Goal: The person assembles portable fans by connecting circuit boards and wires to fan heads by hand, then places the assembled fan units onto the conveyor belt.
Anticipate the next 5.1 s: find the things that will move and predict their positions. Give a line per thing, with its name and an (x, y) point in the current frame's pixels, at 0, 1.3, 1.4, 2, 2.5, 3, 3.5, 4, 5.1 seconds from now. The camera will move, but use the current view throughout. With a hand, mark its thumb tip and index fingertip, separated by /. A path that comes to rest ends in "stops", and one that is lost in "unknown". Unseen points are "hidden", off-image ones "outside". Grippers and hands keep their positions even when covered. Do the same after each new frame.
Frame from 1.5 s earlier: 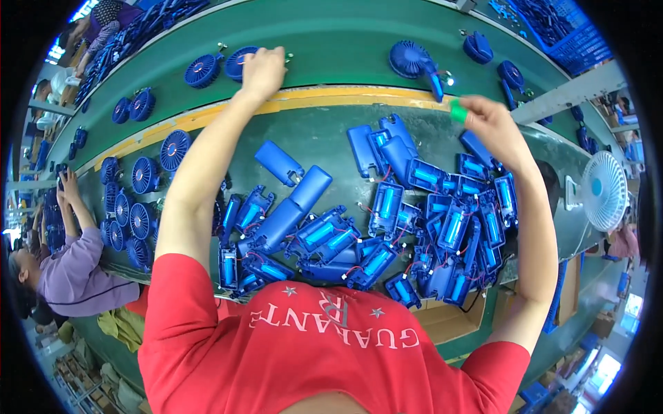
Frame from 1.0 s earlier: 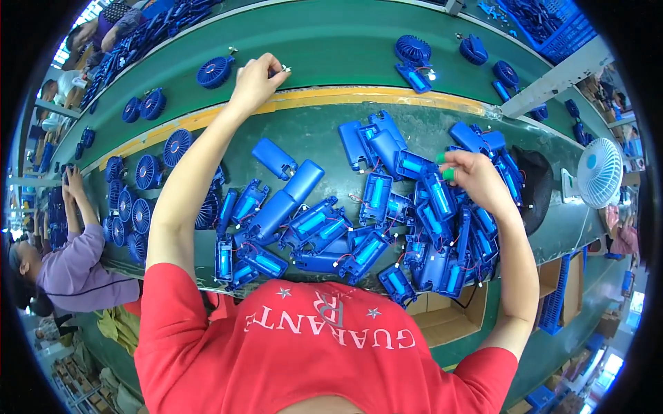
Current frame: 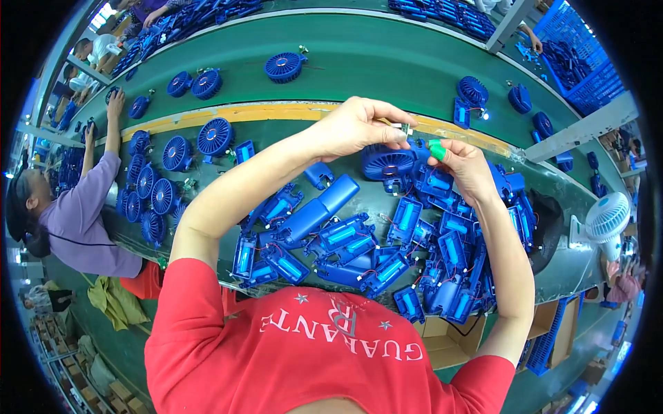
blue round fan head: (388, 162) (377, 165) (377, 164) (389, 136) (396, 111) (409, 121) (459, 100) stops
blue round fan head: (284, 66) (284, 66) (284, 66) (284, 66) (284, 66) (284, 66) (343, 67) (319, 79) (382, 138)
blue battery handle casing: (435, 181) (412, 184) (413, 183) (419, 162) (431, 132) (457, 104) (462, 100) stops
blue battery handle casing: hidden hidden hidden hidden hidden hidden (405, 151) (407, 159) (423, 161)
left hand: (405, 141)/(415, 131) (410, 153)/(418, 151) (410, 156)/(414, 154) (420, 151)/(423, 147) (420, 135)/(422, 133) (425, 96)/(421, 88) (379, 89)/(376, 78) (354, 103)/(353, 98) (410, 134)/(420, 128)
right hand: (440, 156)/(434, 152) (430, 158)/(426, 147) (431, 158)/(424, 148) (434, 151)/(432, 145) (433, 140)/(428, 143) (468, 88)/(463, 92) (408, 192)/(405, 188) (414, 189)/(413, 187) (430, 148)/(432, 139)

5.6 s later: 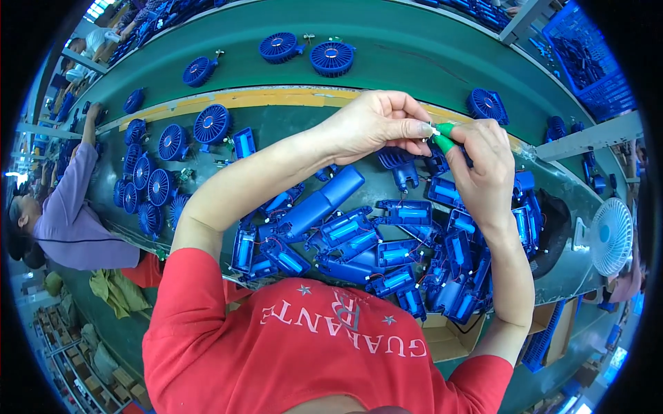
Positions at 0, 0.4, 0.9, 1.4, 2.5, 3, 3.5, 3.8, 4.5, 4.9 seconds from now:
blue round fan head: (396, 156) (400, 162) (391, 156) (399, 137) (426, 131) (429, 140) (492, 84) (560, 126) stops
blue round fan head: (331, 58) (331, 58) (331, 58) (331, 58) (331, 58) (331, 58) (446, 71) (452, 80) (472, 114) (487, 146)
blue battery handle casing: (437, 161) (439, 156) (433, 169) (440, 142) (445, 123) (463, 132) (502, 87) (535, 126) stops
blue battery handle casing: hidden hidden hidden hidden hidden hidden (457, 138) (457, 138) (489, 146) (496, 156)
left hand: (425, 131)/(432, 129) (425, 135)/(429, 135) (424, 141)/(431, 136) (421, 133)/(427, 131) (438, 129)/(441, 116) (450, 135)/(451, 125) (458, 95)/(457, 73) (441, 91)/(440, 79) (461, 104)/(463, 86) (485, 140)/(482, 126)
right hand: (453, 151)/(456, 141) (454, 156)/(452, 144) (444, 151)/(437, 151) (439, 150)/(446, 142) (456, 134)/(447, 134) (459, 137)/(454, 142) (517, 84)/(513, 78) (449, 134)/(447, 120) (494, 134)/(489, 127) (506, 140)/(497, 139)

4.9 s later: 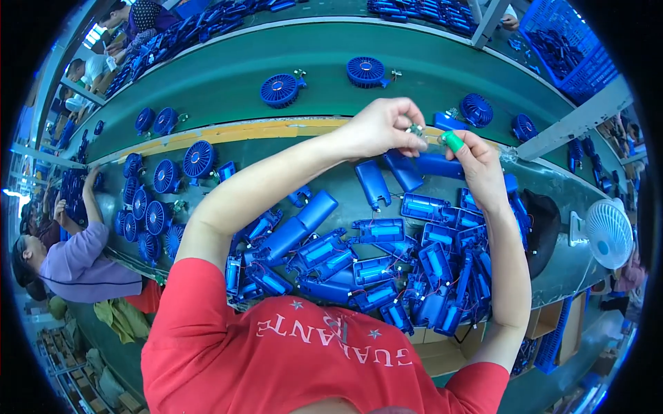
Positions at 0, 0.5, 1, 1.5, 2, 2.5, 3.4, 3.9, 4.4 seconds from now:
blue round fan head: (406, 158) (415, 169) (415, 167) (433, 160) (451, 142) (519, 103) stops
blue round fan head: (366, 71) (366, 71) (366, 71) (366, 71) (366, 71) (438, 71) (419, 115) (426, 165) (430, 171)
blue battery handle casing: (440, 166) (436, 182) (437, 181) (446, 176) (468, 159) (520, 128) stops
blue battery handle casing: hidden hidden hidden hidden hidden (506, 177) (488, 181) (459, 186) (464, 192)
left hand: (427, 151)/(425, 137) (429, 156)/(440, 148) (435, 153)/(445, 148) (440, 149)/(450, 144) (467, 132)/(464, 131) (449, 108)/(456, 94) (428, 108)/(432, 104) (448, 148)/(451, 143) (449, 154)/(455, 150)
right hand: (454, 147)/(446, 148) (449, 157)/(441, 162) (449, 155)/(441, 162) (461, 150)/(452, 154) (477, 130)/(471, 135) (520, 145)/(519, 142) (501, 160)/(497, 157) (466, 164)/(458, 148) (468, 161)/(458, 164)

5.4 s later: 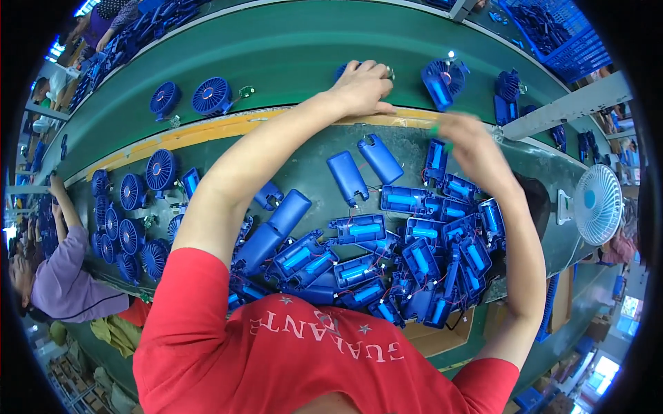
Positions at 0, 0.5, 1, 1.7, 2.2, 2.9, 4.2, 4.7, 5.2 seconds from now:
blue round fan head: (350, 76) (290, 84) (352, 167) (345, 227) (352, 157) (426, 74) stops
blue round fan head: (211, 95) (211, 95) (211, 95) (211, 95) (211, 95) (250, 70) (294, 102) (315, 163) (322, 167)
blue battery handle casing: (436, 161) (428, 162) (401, 169) (395, 194) (397, 134) hidden hidden hidden hidden
blue battery handle casing: (347, 178) (347, 178) (347, 178) (347, 178) (347, 178) (347, 178) (369, 181) (382, 173) (377, 174)
blue battery handle casing: (380, 158) (380, 158) (380, 158) (380, 158) (380, 158) (368, 157) (332, 133) (332, 133) hidden
left hand: (392, 112)/(385, 96) (339, 108)/(340, 98) (362, 110)/(365, 101) (386, 156)/(394, 146) (381, 112)/(377, 101) (290, 103)/(284, 93) (318, 126)/(330, 115) (339, 149)/(357, 135) (345, 157)/(359, 145)
right hand: (463, 153)/(445, 138) (434, 155)/(424, 148) (418, 137)/(410, 135) (415, 160)/(406, 165) (411, 101)/(405, 102) (372, 164)/(376, 140) (355, 173)/(348, 168) (374, 155)/(361, 143) (369, 157)/(362, 163)

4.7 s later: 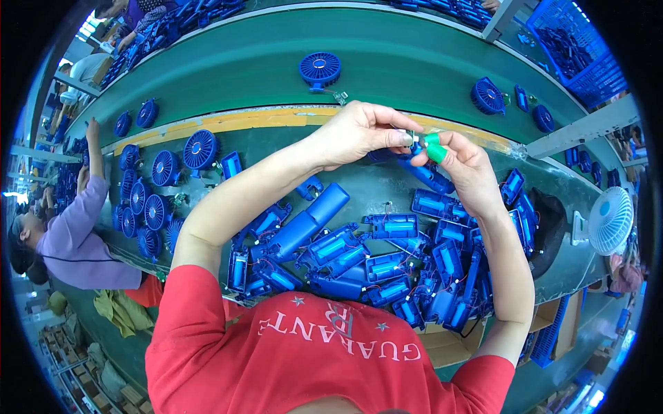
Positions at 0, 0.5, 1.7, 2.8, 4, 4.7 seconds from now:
blue round fan head: (385, 153) (387, 155) (132, 218) stops
blue round fan head: (319, 68) (319, 68) (358, 81) (229, 327) (137, 185) (137, 185)
blue battery handle casing: (427, 175) (422, 171) (123, 232) stops
blue battery handle casing: (416, 148) hidden (405, 142) (303, 298) (137, 202) (137, 202)
blue battery handle casing: (231, 166) (231, 166) (231, 166) (231, 166) (257, 166) (292, 148)
left hand: (409, 144)/(422, 135) (414, 150)/(424, 143) (366, 115)/(361, 101) (315, 222)/(326, 211) (172, 202)/(172, 191) (181, 176)/(183, 166)
right hand: (437, 152)/(424, 142) (433, 153)/(424, 158) (432, 173)/(423, 163) (337, 221)/(337, 221) (211, 205)/(194, 190) (237, 160)/(239, 155)

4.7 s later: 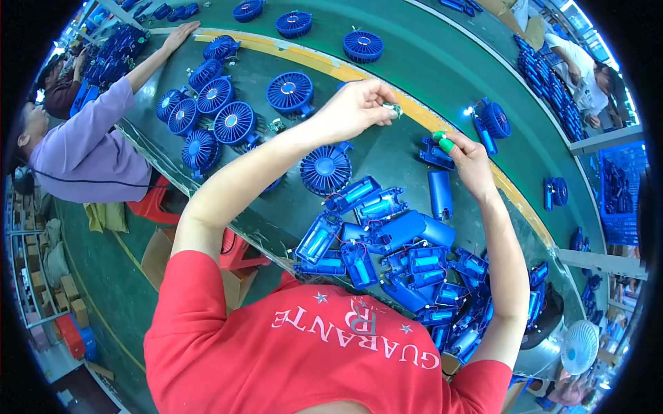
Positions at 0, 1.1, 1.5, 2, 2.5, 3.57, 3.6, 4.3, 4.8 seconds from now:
blue round fan head: (352, 93) (416, 157) (420, 165) (418, 171) (430, 156) (437, 158) (439, 157) (463, 160) (468, 154)
blue battery handle casing: (436, 154) (441, 180) (461, 187) (461, 192) (485, 180) (457, 165) (459, 165) hidden hidden
left hand: (396, 119)/(398, 111) (450, 152)/(452, 147) (469, 163)/(470, 160) (463, 164)/(467, 161) (459, 136)/(457, 117) (429, 174)/(428, 157) (430, 174)/(428, 156) (435, 166)/(435, 147) (437, 159)/(434, 144)
right hand: (446, 149)/(442, 143) (463, 168)/(456, 165) (484, 171)/(471, 173) (477, 169)/(466, 173) (494, 158)/(486, 164) (461, 193)/(472, 162) (462, 192)/(472, 161) (466, 192)/(474, 155) (468, 183)/(479, 155)

